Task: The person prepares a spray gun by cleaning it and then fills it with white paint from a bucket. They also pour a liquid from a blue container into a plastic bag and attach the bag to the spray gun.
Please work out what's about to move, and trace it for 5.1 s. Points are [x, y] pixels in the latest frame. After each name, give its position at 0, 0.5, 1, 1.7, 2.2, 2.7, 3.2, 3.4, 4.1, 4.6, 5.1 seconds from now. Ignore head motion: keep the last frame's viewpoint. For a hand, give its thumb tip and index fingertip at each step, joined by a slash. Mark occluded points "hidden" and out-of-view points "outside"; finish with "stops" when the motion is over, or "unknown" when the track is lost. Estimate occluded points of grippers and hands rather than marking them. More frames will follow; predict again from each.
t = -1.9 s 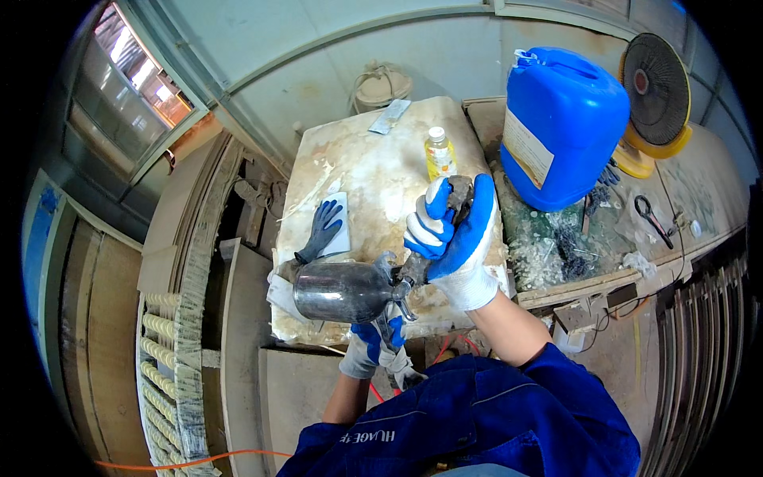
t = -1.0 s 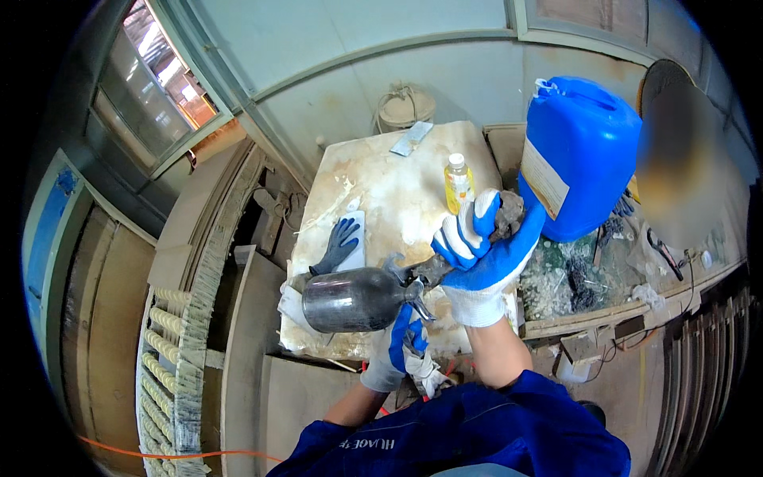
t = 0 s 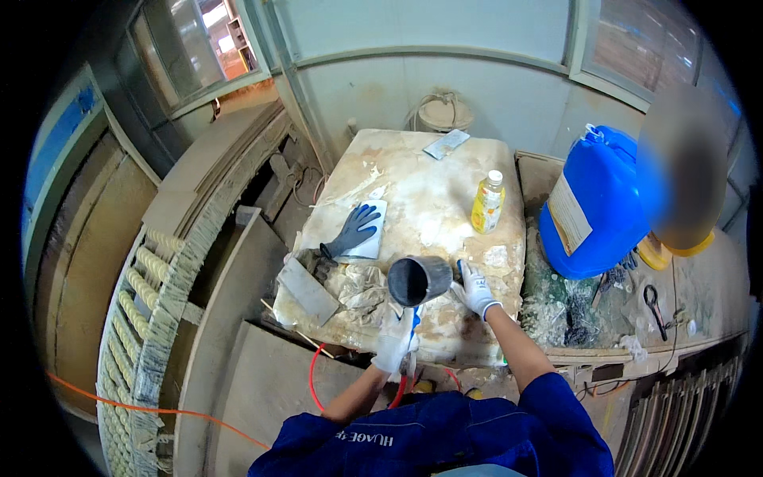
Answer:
metal spray gun with cup: [415, 292] [478, 301] [544, 354] [527, 444] [515, 447] [515, 439] [412, 339] [377, 331] [364, 322] [392, 296] [391, 297]
flat metal wrench: [460, 271] [463, 279] [463, 279] [463, 279] [463, 279] [463, 279] [463, 279] [463, 279] [483, 273] [456, 311] [450, 311]
left hand: [418, 314]/[410, 305] [477, 313]/[473, 290] [508, 377]/[510, 359] [503, 443]/[506, 425] [492, 449]/[503, 428] [491, 442]/[506, 418] [405, 361]/[414, 354] [372, 348]/[382, 346] [369, 340]/[378, 346] [389, 316]/[401, 324] [392, 315]/[407, 324]
right hand: [451, 281]/[462, 262] [480, 304]/[500, 263] [550, 361]/[584, 337] [525, 463]/[566, 446] outside outside [544, 400]/[546, 403] [494, 329]/[510, 306] [466, 277]/[471, 278] [491, 279]/[465, 288] [498, 280]/[477, 295]

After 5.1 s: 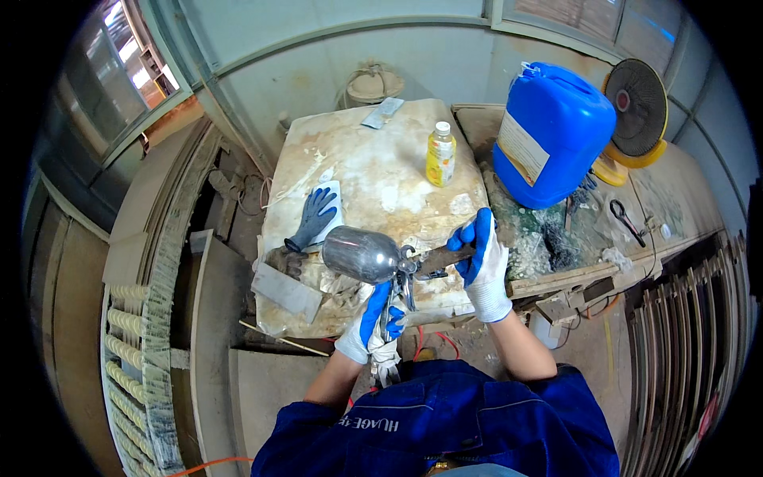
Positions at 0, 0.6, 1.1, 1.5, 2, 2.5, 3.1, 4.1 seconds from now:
metal spray gun with cup: [377, 265] [376, 266] [382, 248] [439, 219] [622, 374] outside outside outside
flat metal wrench: [446, 256] [453, 264] [450, 237] [482, 234] stops
left hand: [383, 283]/[401, 288] [385, 288]/[403, 288] [382, 271]/[392, 275] [441, 251]/[438, 241] [591, 374]/[609, 359] outside [546, 382]/[545, 382] unknown
right hand: [485, 212]/[468, 233] [499, 230]/[488, 246] [494, 204]/[474, 215] [475, 250]/[457, 249] [582, 374]/[608, 354] outside/[585, 473] outside outside

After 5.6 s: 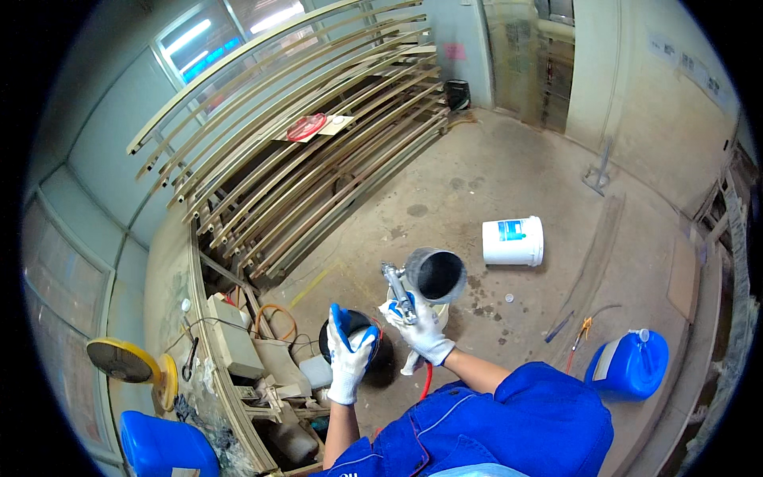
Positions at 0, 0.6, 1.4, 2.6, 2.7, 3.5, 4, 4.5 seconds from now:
metal spray gun with cup: [420, 286] [478, 282] [349, 325] [217, 469] [220, 465] outside [246, 453] [337, 389]
grey and blue work glove: outside outside outside outside outside outside [252, 472] [336, 401]
left hand: [375, 337]/[335, 309] [367, 373]/[360, 362] [312, 432]/[323, 407] outside outside outside outside [337, 423]/[338, 411]
right hand: [391, 315]/[394, 307] [461, 321]/[458, 316] [353, 346]/[353, 348] [239, 473]/[239, 464] [243, 471]/[243, 463] outside [276, 471]/[273, 441] [341, 421]/[344, 398]

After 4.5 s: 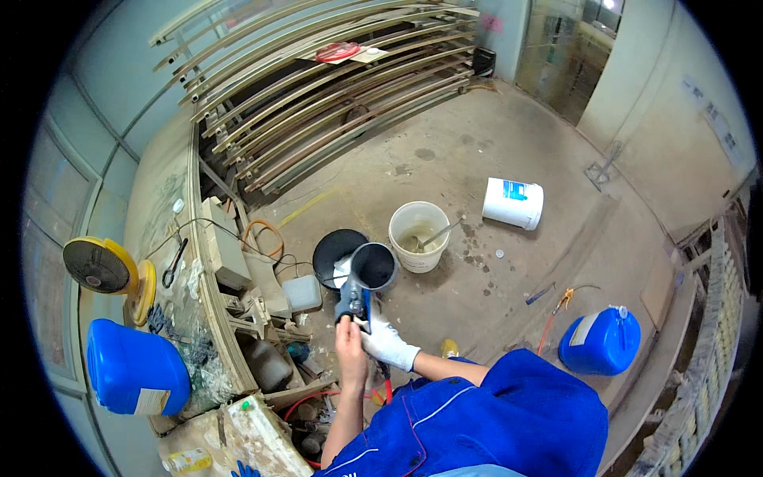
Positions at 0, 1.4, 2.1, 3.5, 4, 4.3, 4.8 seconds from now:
metal spray gun with cup: [370, 277] [310, 345] outside [232, 476] hidden hidden hidden
left hand: [353, 324]/[353, 312] [305, 346]/[321, 348] outside [298, 345]/[312, 342] [312, 328]/[322, 330] [305, 331]/[312, 335] [311, 315]/[312, 316]
right hand: [352, 326]/[358, 301] [345, 377]/[325, 342] outside [412, 276]/[420, 275] [337, 275]/[343, 285] [337, 292]/[342, 297] [354, 277]/[360, 281]

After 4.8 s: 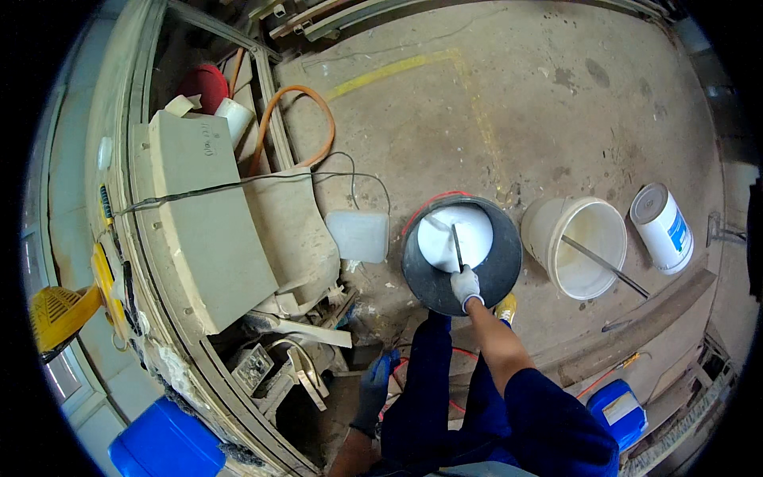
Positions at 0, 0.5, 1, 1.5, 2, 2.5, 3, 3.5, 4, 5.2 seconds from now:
metal stirring stick: [457, 248] [459, 281] [474, 328] [464, 282] [457, 274] hidden hidden hidden hidden hidden
white mesh filter cloth: [439, 234] [433, 248] [431, 274] [432, 244] [416, 242] [508, 302] [629, 313] [633, 248] [687, 206] [705, 122]
yellow air blow gun with orange hose: [629, 359] [629, 359] [629, 359] [629, 359] [629, 359] [629, 359] [629, 359] [629, 352] [667, 381] hidden
left hand: [388, 370]/[386, 359] [413, 301]/[410, 301] [416, 275]/[401, 272] [416, 261]/[407, 264] [416, 278]/[397, 276] [527, 330]/[514, 325] [633, 329]/[625, 329] [646, 266]/[639, 266] [708, 226]/[702, 216] [739, 160]/[734, 156]
right hand: [457, 272]/[462, 272] [484, 303]/[480, 294] [504, 361]/[498, 341] [449, 310]/[453, 306] [520, 396]/[513, 395] [542, 429]/[537, 428] [595, 392]/[594, 391] [613, 351]/[614, 356] [656, 380]/[650, 380] [747, 298]/[735, 307]

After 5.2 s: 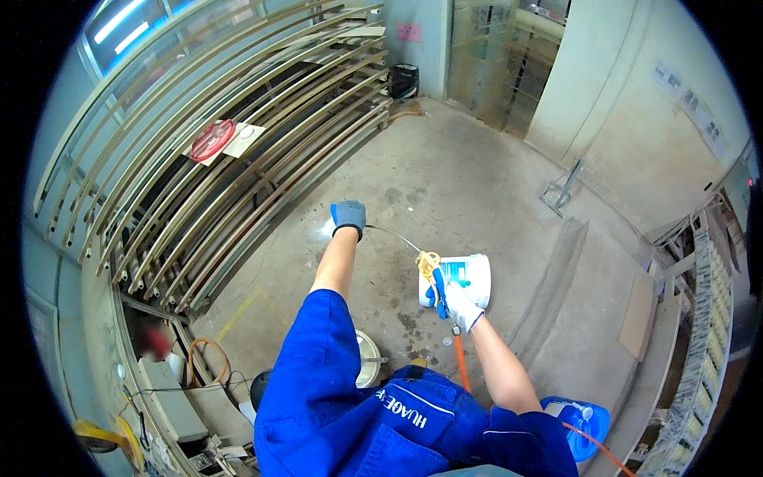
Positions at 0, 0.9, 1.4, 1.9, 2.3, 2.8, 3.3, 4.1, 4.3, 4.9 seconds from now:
white mesh filter cloth: [327, 228] [343, 233] [361, 217] [434, 216] [375, 219] [380, 209] [382, 215] [387, 216] [400, 204] [400, 205]
yellow air blow gun with orange hose: [429, 267] [468, 272] [470, 275] [474, 293] [489, 287] [497, 290] [492, 300] [509, 293] [513, 298] [519, 306]
left hand: [355, 213]/[355, 215] [384, 218]/[382, 219] [399, 214]/[398, 215] [415, 218]/[416, 220] [420, 218]/[420, 221] [421, 220]/[420, 222] [420, 220]/[419, 222] [433, 224]/[429, 229] [442, 225]/[439, 239] [441, 228]/[435, 236]
right hand: [437, 272]/[431, 294] [477, 276]/[468, 295] [483, 279]/[469, 298] [487, 296]/[474, 314] [496, 294]/[482, 312] [505, 296]/[491, 313] [509, 303]/[496, 321] [521, 300]/[508, 317] [519, 308]/[506, 324] [525, 316]/[512, 330]

